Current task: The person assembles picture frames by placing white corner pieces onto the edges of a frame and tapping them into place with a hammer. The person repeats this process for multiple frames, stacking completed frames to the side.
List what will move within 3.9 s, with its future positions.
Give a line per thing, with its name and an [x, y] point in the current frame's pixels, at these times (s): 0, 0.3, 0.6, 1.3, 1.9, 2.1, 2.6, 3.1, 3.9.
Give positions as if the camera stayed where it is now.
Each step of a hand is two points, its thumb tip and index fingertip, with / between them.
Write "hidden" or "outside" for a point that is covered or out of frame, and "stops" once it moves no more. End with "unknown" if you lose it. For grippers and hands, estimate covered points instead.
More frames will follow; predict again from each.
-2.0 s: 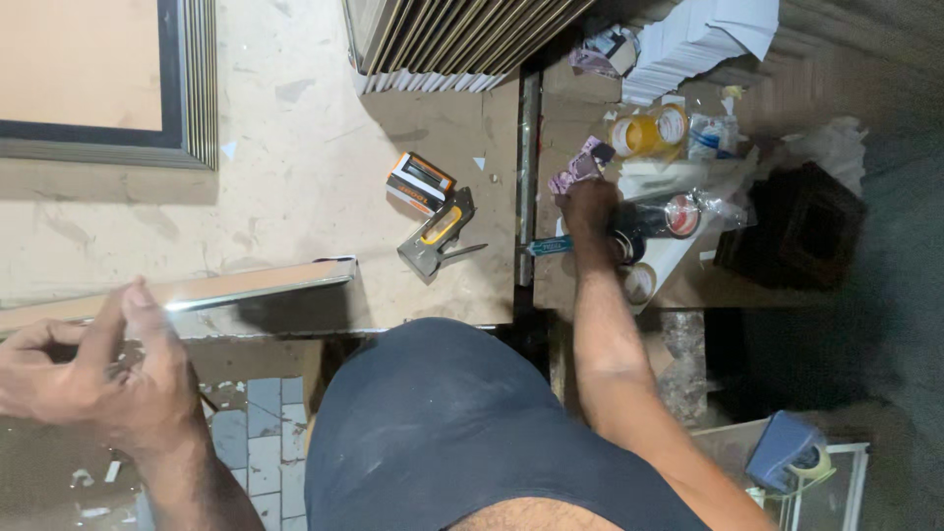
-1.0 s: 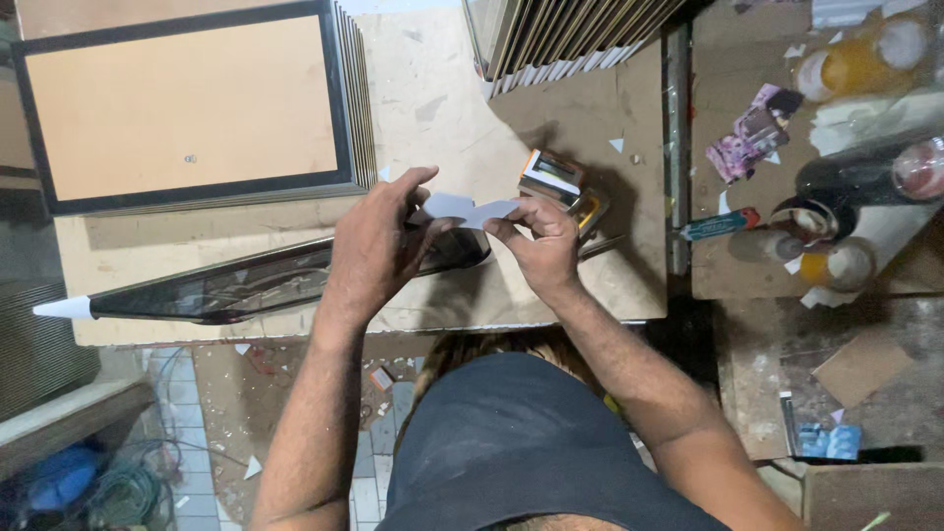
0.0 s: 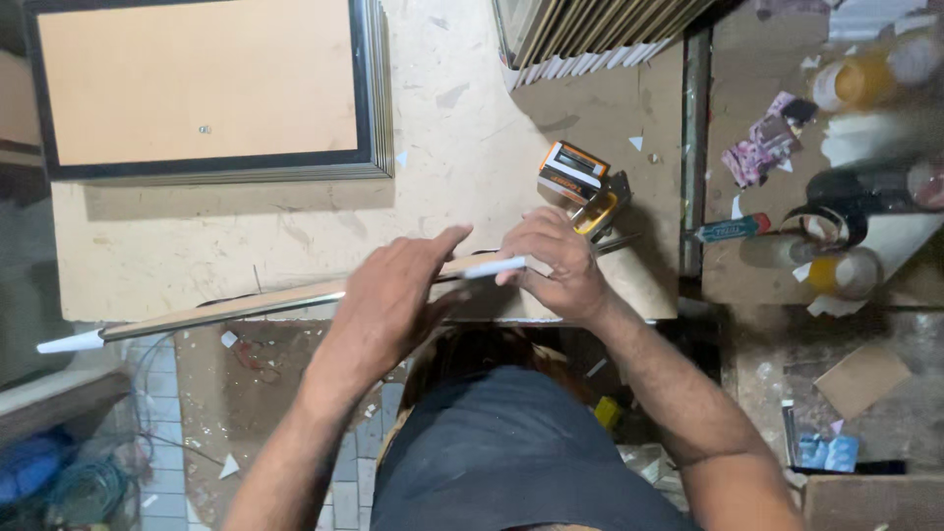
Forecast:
black picture frame with tan backing: [288, 299] [299, 327] [342, 299] [339, 299] [335, 302] [332, 302] [334, 298] [313, 309] [381, 150]
metal staple gun with yellow grip: [600, 211] [600, 211] [600, 211] [600, 211] [596, 265] [586, 287] [550, 287] [582, 261] hidden
white paper corner piece: [496, 267] [498, 319] [510, 272] [507, 266] [504, 265] [509, 268] [510, 269] [491, 277] [912, 84]
left hand: [454, 302]/[455, 238] [357, 358]/[380, 320] [429, 325]/[450, 283] [511, 288]/[510, 254] [511, 287]/[508, 251] [515, 285]/[512, 252] [514, 283]/[515, 250] [402, 274]/[374, 240] [256, 339]/[259, 295]
right hand: [495, 281]/[503, 258] [517, 326]/[516, 310] [530, 288]/[514, 273] [588, 281]/[592, 239] [583, 289]/[588, 268] [567, 300]/[590, 293] [520, 298]/[551, 296] [540, 285]/[577, 261] [508, 366]/[497, 222]

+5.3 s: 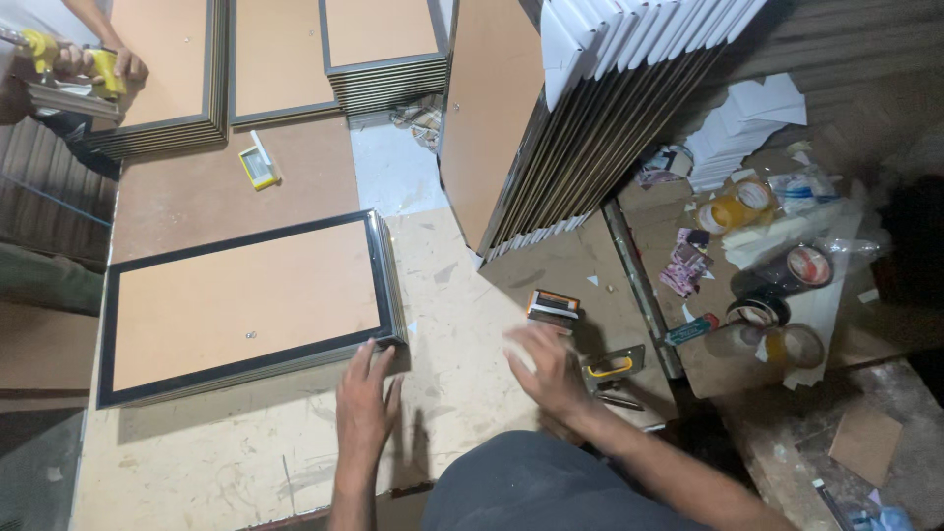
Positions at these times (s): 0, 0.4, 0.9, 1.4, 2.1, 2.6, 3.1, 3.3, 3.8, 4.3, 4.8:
black picture frame with tan backing: [248, 307] [250, 308] [279, 330] [251, 521] [357, 466] [411, 452] outside outside outside [363, 490] [366, 510]
metal staple gun with yellow grip: [614, 366] [614, 366] [614, 366] [614, 366] [614, 366] [614, 366] [614, 366] [614, 366] [614, 366] [614, 366] [571, 405]
white paper corner piece: hidden hidden hidden hidden [542, 255] [428, 347] [463, 363] [504, 390] [565, 488] [502, 421] [500, 427]
left hand: [397, 380]/[387, 350] [388, 344]/[403, 320] [383, 392]/[386, 366] outside [382, 434]/[317, 456] [448, 374]/[391, 360] [469, 390]/[440, 382] [526, 405]/[483, 407] outside [506, 480]/[484, 434] [521, 428]/[493, 407]
right hand: [510, 354]/[509, 335] [585, 384]/[568, 357] [629, 322]/[641, 302] [670, 271]/[676, 261] [590, 261]/[581, 253] [460, 333]/[467, 310] [476, 365]/[476, 331] [510, 436]/[490, 373] [581, 482]/[565, 463] [519, 425]/[498, 429] [580, 423]/[565, 388]

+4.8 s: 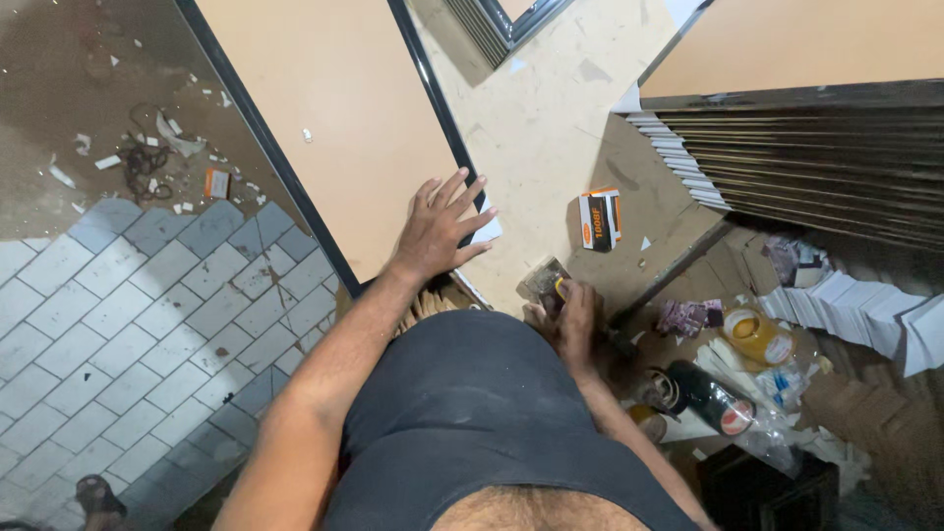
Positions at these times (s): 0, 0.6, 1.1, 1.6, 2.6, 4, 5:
black picture frame with tan backing: [339, 118] [341, 134] [344, 117] [413, 156] [499, 41] [408, 50] [358, 90]
metal staple gun with yellow grip: [549, 285] [510, 255] [545, 257] [579, 263] stops
white paper corner piece: [488, 224] [488, 229] [490, 228] [539, 227] hidden hidden [551, 106]
white paper corner piece: hidden hidden hidden hidden [697, 264] [564, 230] [499, 240]
left hand: [499, 246]/[506, 206] [498, 243]/[506, 204] [403, 179]/[357, 132] [351, 152]/[342, 133] [603, 211]/[629, 191] [517, 213]/[571, 182] [496, 262]/[528, 236]
right hand: [525, 298]/[555, 269] [485, 257]/[515, 262] [506, 274]/[543, 253] [577, 239]/[613, 223] [688, 297]/[694, 293] [551, 237]/[568, 233] [499, 272]/[527, 244]

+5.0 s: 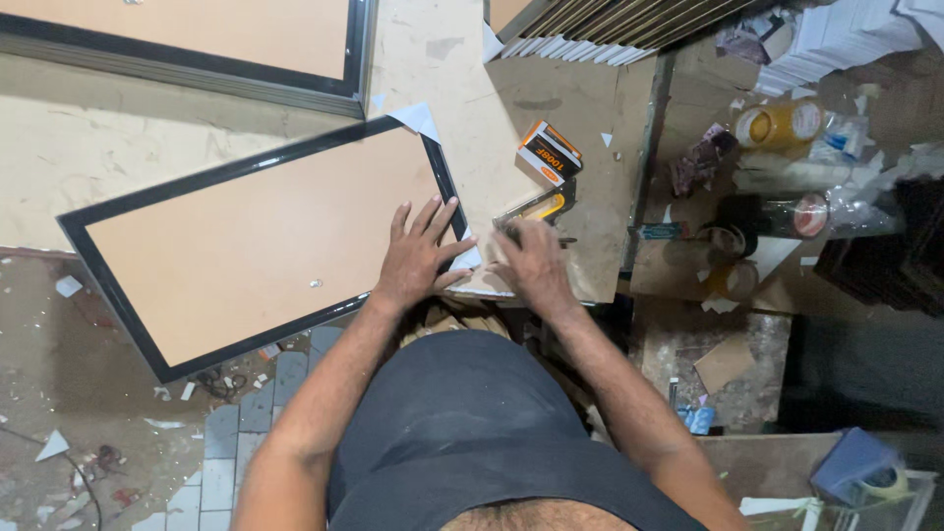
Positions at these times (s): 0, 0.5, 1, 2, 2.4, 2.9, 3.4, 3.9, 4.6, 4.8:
black picture frame with tan backing: [265, 243] [262, 247] [257, 247] [211, 380] [398, 269] [575, 164] [658, 96] [628, 52] [332, 228] [242, 424]
metal staple gun with yellow grip: [537, 211] [498, 269] [484, 276] [556, 238] stops
white paper corner piece: [416, 118] [413, 122] [410, 120] [283, 169] hidden hidden hidden hidden hidden hidden
white paper corner piece: hidden hidden hidden hidden hidden hidden [726, 29] outside [684, 101] [637, 210]
left hand: [480, 271]/[487, 231] [476, 273]/[481, 235] [472, 275]/[479, 235] [126, 506]/[120, 508] [395, 383]/[435, 327] [498, 195]/[563, 78] [661, 37]/outside unknown
right hand: [493, 271]/[495, 232] [499, 282]/[513, 271] [462, 277]/[493, 279] [424, 255]/[402, 240] [617, 147]/[646, 122] [689, 177]/[702, 178] [761, 84]/[762, 72] [601, 63]/[636, 17] [654, 148]/[696, 58] [654, 237]/[667, 167]

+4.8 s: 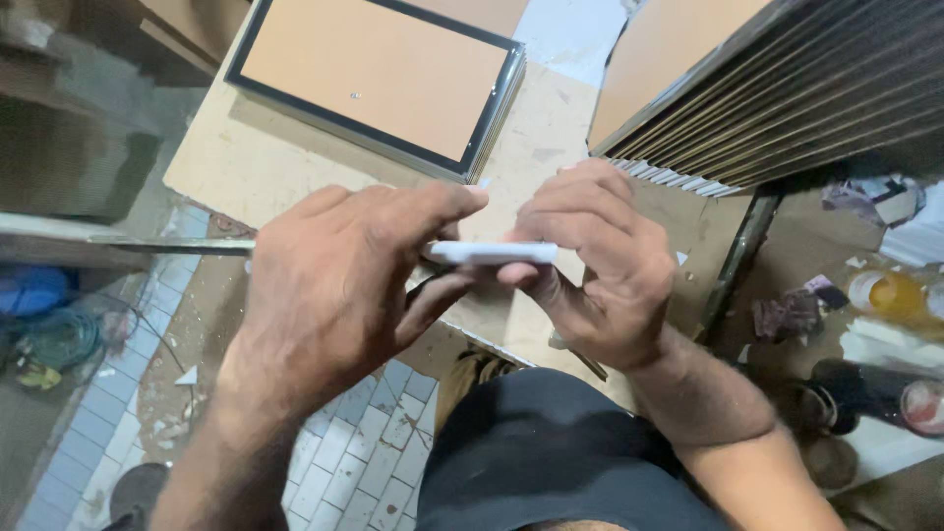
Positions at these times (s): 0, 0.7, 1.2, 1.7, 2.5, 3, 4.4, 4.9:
black picture frame with tan backing: [243, 248] [361, 325] [360, 286] [363, 290] [357, 291] [360, 284] [371, 222] [380, 230]
metal staple gun with yellow grip: [597, 332] [597, 332] [597, 332] [579, 335] [565, 329] [604, 310] stops
white paper corner piece: hidden [247, 282] [241, 263] hidden hidden hidden [240, 166] [250, 177]
white paper corner piece: hidden [325, 202] hidden hidden hidden [311, 188] hidden hidden
white paper corner piece: [494, 252] [483, 357] [485, 318] [490, 314] [492, 314] [507, 307] hidden hidden
left hand: [482, 274]/[450, 189] [396, 463]/[400, 416] [475, 355]/[483, 308] [509, 328]/[500, 296] [498, 331]/[483, 295] [341, 333]/[320, 317] [526, 270]/[525, 223] [519, 257]/[522, 238]
right hand: [500, 271]/[523, 234] [502, 356]/[482, 350] [493, 326]/[478, 316] [555, 363]/[560, 325] [517, 340]/[549, 327] [522, 331]/[510, 299] [557, 280]/[568, 276] [543, 271]/[569, 267]

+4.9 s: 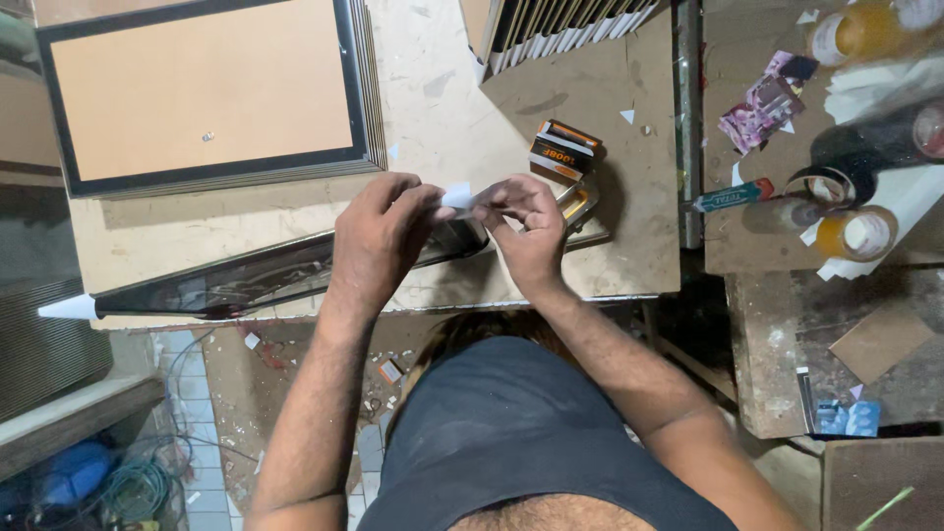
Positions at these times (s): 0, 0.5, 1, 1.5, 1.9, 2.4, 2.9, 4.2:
black picture frame with tan backing: [273, 273] [272, 304] [318, 317] [334, 298] [329, 301] [328, 307] [332, 308] outside
metal staple gun with yellow grip: [577, 204] [577, 204] [577, 204] [577, 204] [581, 250] [543, 282] [580, 240] [602, 239]
white paper corner piece: [69, 308] [53, 361] [168, 445] [263, 421] [263, 419] [262, 420] [258, 427] hidden
white paper corner piece: hidden hidden [417, 188] [401, 164] [399, 164] [397, 166] [398, 166] hidden
white paper corner piece: [460, 198] [464, 249] [475, 291] [484, 270] [479, 268] [476, 271] [478, 275] hidden
left hand: [443, 214]/[432, 192] [455, 273]/[442, 231] [368, 348]/[377, 313] [489, 292]/[483, 243] [494, 282]/[485, 249] [489, 286]/[484, 250] [393, 328]/[404, 285] [358, 294]/[322, 247]
right hand: [482, 209]/[507, 191] [462, 264]/[466, 242] [495, 296]/[476, 285] [504, 281]/[482, 267] [560, 277]/[572, 249] [505, 294]/[531, 289] [530, 268]/[564, 245] outside

